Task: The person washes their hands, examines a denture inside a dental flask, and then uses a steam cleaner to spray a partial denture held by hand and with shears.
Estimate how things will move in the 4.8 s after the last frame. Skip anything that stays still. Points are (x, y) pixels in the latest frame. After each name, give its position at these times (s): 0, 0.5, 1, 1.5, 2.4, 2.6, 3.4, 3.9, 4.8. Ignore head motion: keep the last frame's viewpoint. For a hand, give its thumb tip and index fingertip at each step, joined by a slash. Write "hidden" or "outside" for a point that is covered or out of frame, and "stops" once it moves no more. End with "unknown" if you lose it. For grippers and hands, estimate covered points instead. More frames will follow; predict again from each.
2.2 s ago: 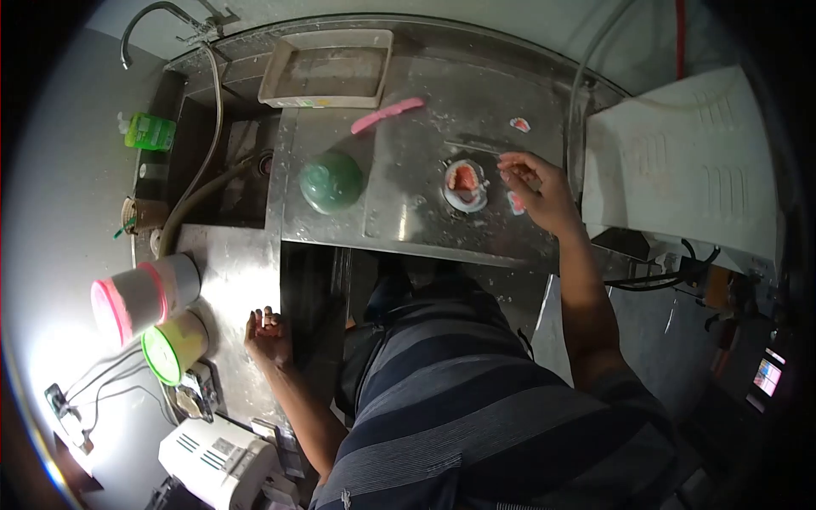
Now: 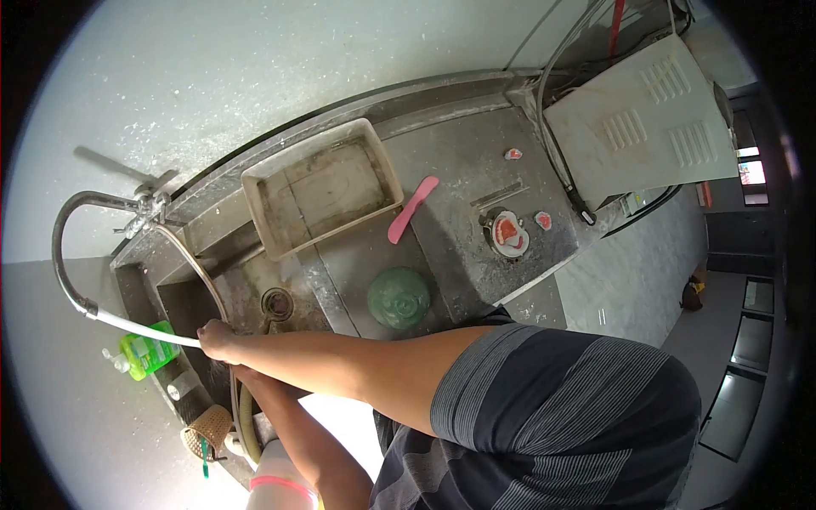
metal faucet handle: (157, 193) (157, 193) (157, 193) (157, 193) (157, 193) (157, 193) (157, 193) (154, 212) (150, 197)
left hand: (233, 352)/(243, 338) (223, 352)/(231, 332) (203, 323)/(213, 304) (219, 356)/(223, 341) (219, 351)/(217, 342) (223, 352)/(222, 344) (221, 351)/(227, 343) (238, 350)/(244, 351) (332, 409)/(331, 419)
right hand: (202, 346)/(208, 348) (234, 342)/(232, 344) (216, 311)/(221, 320) (215, 348)/(219, 342) (215, 348)/(215, 347) (223, 344)/(220, 343) (246, 363)/(246, 351) (170, 232)/(162, 220) (527, 259)/(490, 223)

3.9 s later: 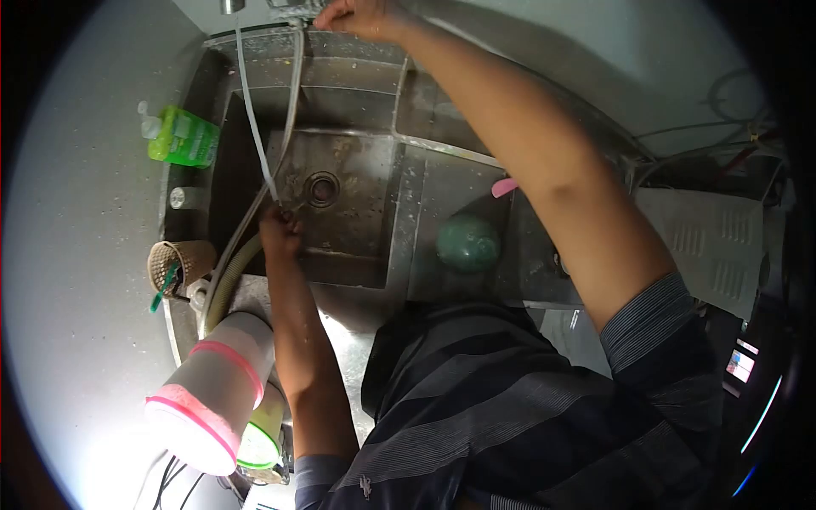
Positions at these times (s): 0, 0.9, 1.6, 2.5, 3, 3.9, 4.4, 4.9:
metal dental flask with denture in plaster: (571, 254) (570, 254) (552, 253) (414, 306) (428, 316) (463, 386) (462, 380) (449, 352)
metal faucet handle: (319, 15) (331, 0) hidden hidden hidden hidden hidden hidden
left hand: (275, 200)/(280, 205) (340, 311)/(330, 322) (370, 317)/(356, 303) (347, 324)/(406, 277) (359, 330)/(416, 289) (361, 419)/(443, 363) (360, 411)/(433, 353) (378, 394)/(427, 324)
right hand: (320, 41)/(317, 29) (578, 282)/(573, 235) (551, 286)/(559, 243) (493, 348)/(506, 267) (481, 374)/(482, 297) (502, 429)/(489, 362) (500, 421)/(491, 359) (468, 443)/(452, 394)

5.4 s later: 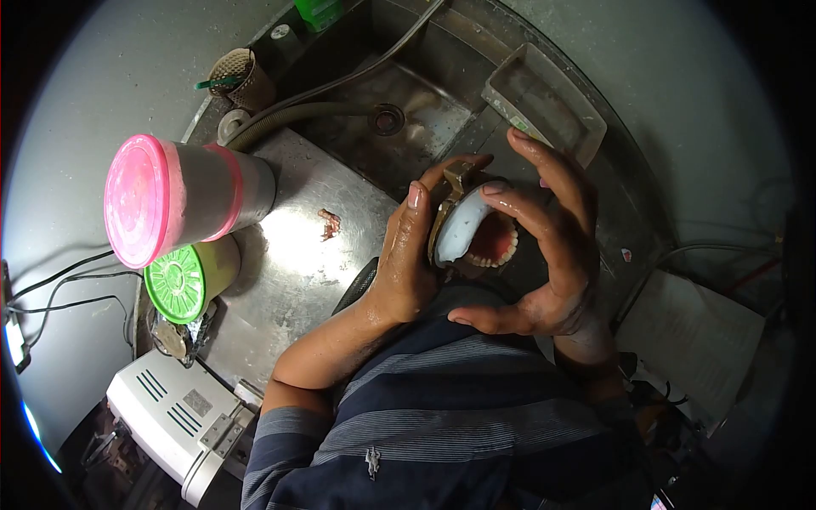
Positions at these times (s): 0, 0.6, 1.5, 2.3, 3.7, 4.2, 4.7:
metal dental flask with denture in plaster: (472, 226) (451, 229) (440, 235) (427, 205) (419, 196) (425, 194) (486, 211)
left hand: (407, 176)/(480, 161) (370, 167)/(464, 155) (355, 173)/(441, 155) (365, 170)/(455, 167) (353, 174)/(413, 154) (359, 174)/(416, 155) (425, 179)/(481, 175)
right hand: (463, 315)/(495, 192) (472, 309)/(516, 174) (478, 334)/(502, 187) (470, 317)/(483, 179) (488, 270)/(511, 222) (494, 268)/(514, 207) (475, 273)/(517, 159)

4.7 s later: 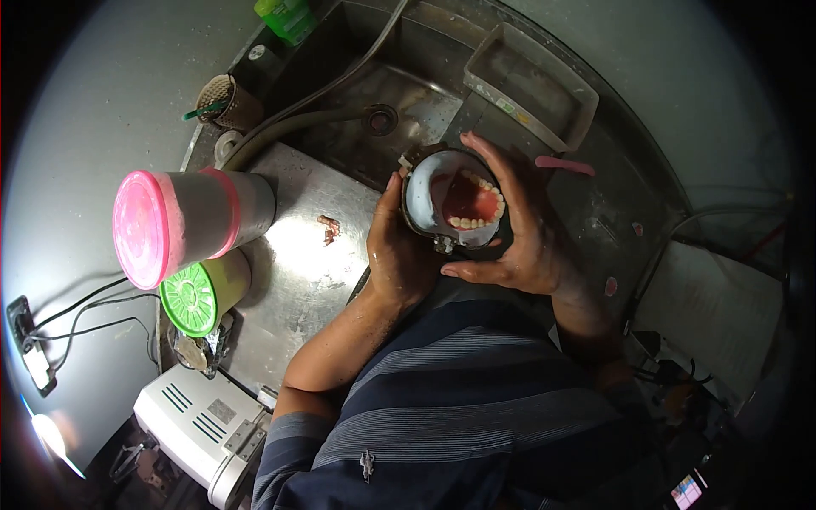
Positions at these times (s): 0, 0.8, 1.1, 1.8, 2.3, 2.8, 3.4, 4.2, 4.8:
metal dental flask with denture in plaster: (453, 199) (578, 241) (573, 244) (582, 250) stops
gray foot pedal with yellow label: hidden hidden hidden hidden hidden (653, 376) (641, 360) (595, 402) (496, 313)
left hand: (391, 175)/(451, 162) (351, 219)/(347, 210) (330, 238)/(326, 234) (331, 229)/(317, 234) (323, 242)/(315, 252) (307, 261)/(303, 262) (476, 388)/(465, 381) (471, 449)/(468, 450) (473, 492)/(476, 494)
right hand: (456, 263)/(479, 141) (561, 256)/(593, 218) (558, 259)/(589, 229) (672, 350)/(673, 353) (674, 340)/(680, 347) (633, 392)/(638, 392) (644, 372)/(659, 359) (593, 411)/(599, 402) (504, 324)/(508, 314)

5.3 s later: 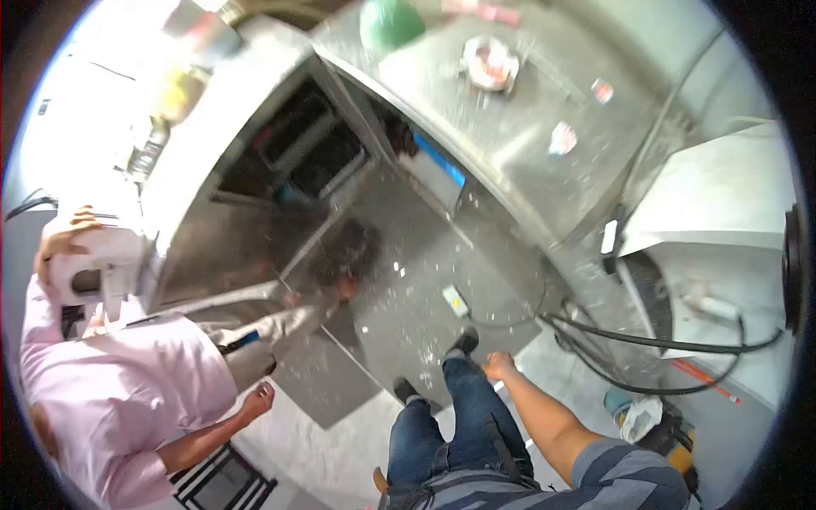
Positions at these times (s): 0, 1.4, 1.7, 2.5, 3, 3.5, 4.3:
metal dental flask with denture in plaster: (490, 64) outside (174, 44) (167, 75) (171, 76) (159, 84) (154, 92)
left hand: (366, 499)/(367, 507) (211, 65)/(229, 61) (173, 59)/(199, 23) (156, 86)/(184, 46) (158, 87)/(186, 50) (150, 93)/(175, 53) (148, 98)/(165, 66)
right hand: (483, 363)/(492, 354) (284, 24)/outside (198, 69)/(180, 4) (139, 94)/(150, 61) (154, 73)/(164, 55) (133, 91)/(147, 71) (129, 117)/(148, 58)

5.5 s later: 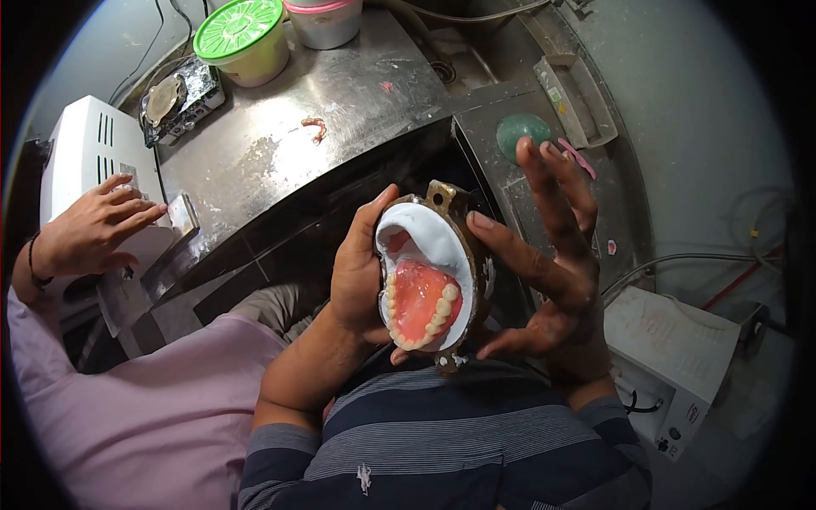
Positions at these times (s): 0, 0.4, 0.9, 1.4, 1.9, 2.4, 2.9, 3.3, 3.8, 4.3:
metal dental flask with denture in plaster: (428, 275) (435, 243) (414, 236) (399, 216) (397, 207) (404, 233) (414, 232) (423, 238) (430, 240) (427, 249)
left hand: (368, 188)/(428, 194) (364, 190)/(449, 193) (349, 188)/(419, 183) (329, 170)/(404, 165) (335, 168)/(407, 165) (344, 183)/(421, 188) (354, 184)/(425, 190) (361, 188)/(429, 191) (380, 184)/(440, 204) (394, 193)/(453, 215)
right hand: (474, 366)/(475, 234) (465, 391)/(477, 202) (437, 332)/(445, 186) (433, 305)/(440, 175) (428, 324)/(445, 161) (446, 352)/(433, 192) (446, 335)/(448, 180) (454, 333)/(457, 187) (444, 338)/(459, 199) (446, 342)/(444, 199)

